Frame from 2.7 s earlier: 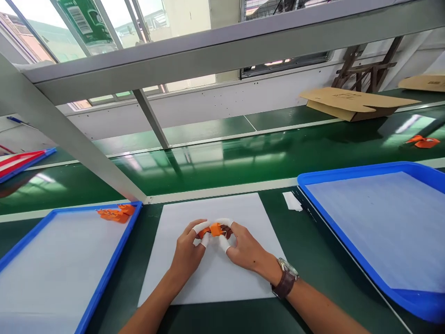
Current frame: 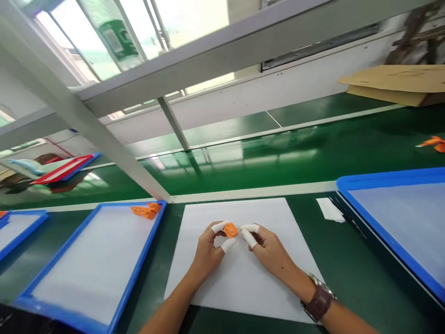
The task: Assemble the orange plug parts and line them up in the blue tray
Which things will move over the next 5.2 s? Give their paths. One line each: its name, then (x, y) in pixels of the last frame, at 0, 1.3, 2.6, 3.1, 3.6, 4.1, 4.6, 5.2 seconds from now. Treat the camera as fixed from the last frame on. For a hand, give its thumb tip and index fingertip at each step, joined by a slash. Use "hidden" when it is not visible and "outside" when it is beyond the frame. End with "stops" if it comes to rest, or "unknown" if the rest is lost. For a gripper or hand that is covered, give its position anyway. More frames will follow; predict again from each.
orange plug: (230, 230) (131, 211) stops
orange plug: (437, 144) (437, 144) (437, 144) (337, 153) (288, 158) (190, 238) (202, 245) (207, 243)
left hand: (231, 239)/(230, 225) (131, 206)/(120, 197) (229, 251)/(235, 241) (230, 249)/(234, 245) (227, 243)/(236, 238) (219, 232)/(226, 224) (219, 242)/(227, 231) (221, 243)/(227, 232)
right hand: (244, 233)/(239, 232) (244, 244)/(235, 238) (259, 231)/(252, 230) (335, 160)/(338, 150) (293, 167)/(291, 153) (223, 244)/(218, 217) (231, 243)/(228, 230) (233, 251)/(231, 239)

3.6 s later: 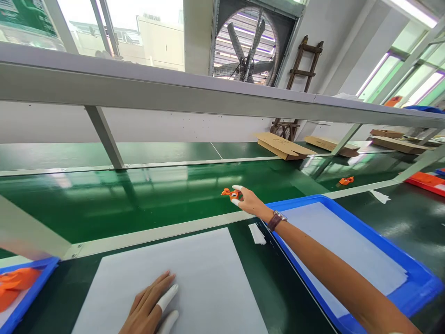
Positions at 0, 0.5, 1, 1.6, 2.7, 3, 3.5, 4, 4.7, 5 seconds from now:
orange plug: (233, 194) hidden outside outside outside (168, 329) (166, 303) (160, 297) (164, 313) (162, 314)
left hand: (167, 313)/(180, 299) (158, 302)/(168, 281) (156, 318)/(169, 294) (160, 318)/(170, 297) (173, 320)/(178, 290) (174, 318)/(179, 292) (174, 315)/(179, 291) (174, 311)/(179, 290) (172, 315)/(180, 289) (172, 323)/(178, 285)
right hand: (235, 199)/(233, 187) (163, 321)/(160, 277) (174, 314)/(171, 293) (176, 327)/(174, 306) (190, 306)/(181, 295) (186, 314)/(176, 304) (188, 311)/(178, 303) (187, 307)/(176, 298) (182, 313)/(171, 302) (194, 288)/(182, 279)

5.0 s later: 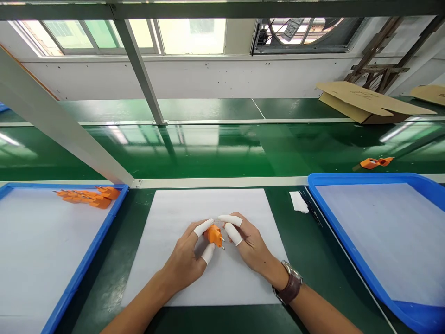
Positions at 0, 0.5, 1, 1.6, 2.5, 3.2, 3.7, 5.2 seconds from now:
left hand: (209, 245)/(215, 221) (211, 243)/(219, 224) (209, 241)/(212, 218) (209, 240)/(213, 220) (211, 243)/(215, 232) (210, 242)/(223, 234) (213, 243)/(225, 234) unknown
right hand: (229, 227)/(219, 218) (237, 226)/(230, 211) (227, 259)/(231, 266) (223, 249)/(231, 257) (226, 241)/(217, 225) (229, 246)/(216, 224) (228, 234)/(220, 219) (225, 235)/(215, 229)

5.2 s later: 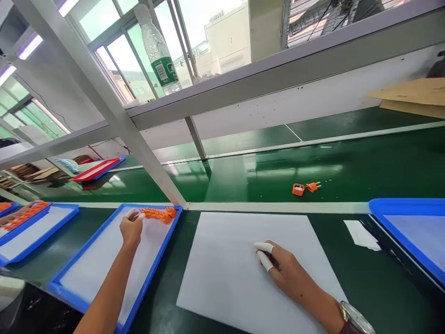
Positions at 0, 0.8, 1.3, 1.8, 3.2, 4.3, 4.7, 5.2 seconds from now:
orange plug: (305, 188) (275, 190) (246, 213) (237, 253) (249, 247) (254, 248) (252, 243) (247, 238)
right hand: (263, 255)/(252, 247) (280, 202)/(280, 188) (251, 218)/(248, 208) (247, 262)/(240, 243) (260, 261)/(253, 247) (261, 259)/(257, 253) (258, 257)/(256, 256) (265, 242)/(260, 247)

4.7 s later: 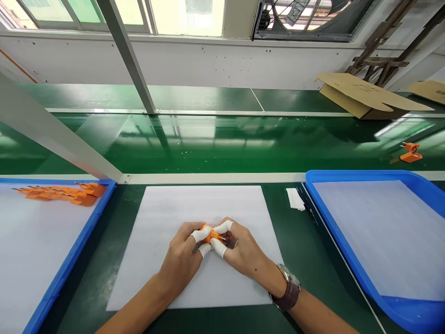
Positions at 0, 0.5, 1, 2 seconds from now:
orange plug: (211, 235) (205, 229) (217, 242) (217, 240)
left hand: (206, 241)/(212, 231) (202, 238)/(205, 221) (207, 241)/(219, 228) (207, 241)/(216, 227)
right hand: (214, 241)/(212, 240) (224, 225)/(217, 228) (221, 231)/(214, 227) (223, 231)/(217, 221)

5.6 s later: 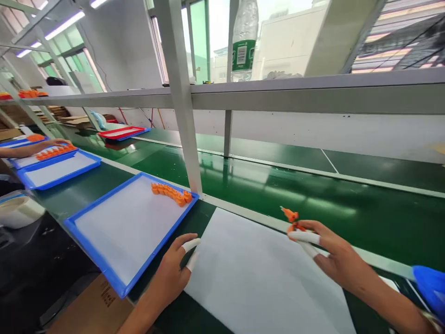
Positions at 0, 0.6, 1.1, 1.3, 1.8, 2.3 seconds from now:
orange plug: (293, 220) (263, 264) (267, 264) (264, 266) (268, 273) (269, 273)
left hand: (194, 255)/(200, 241) (256, 264)/(267, 251) (264, 271)/(264, 253) (262, 267)/(262, 256) (262, 277)/(271, 264) (267, 278)/(271, 271)
right hand: (309, 241)/(293, 236) (273, 284)/(279, 252) (280, 278)/(277, 263) (277, 284)/(270, 268) (277, 282)/(272, 270) (275, 277)/(270, 272)

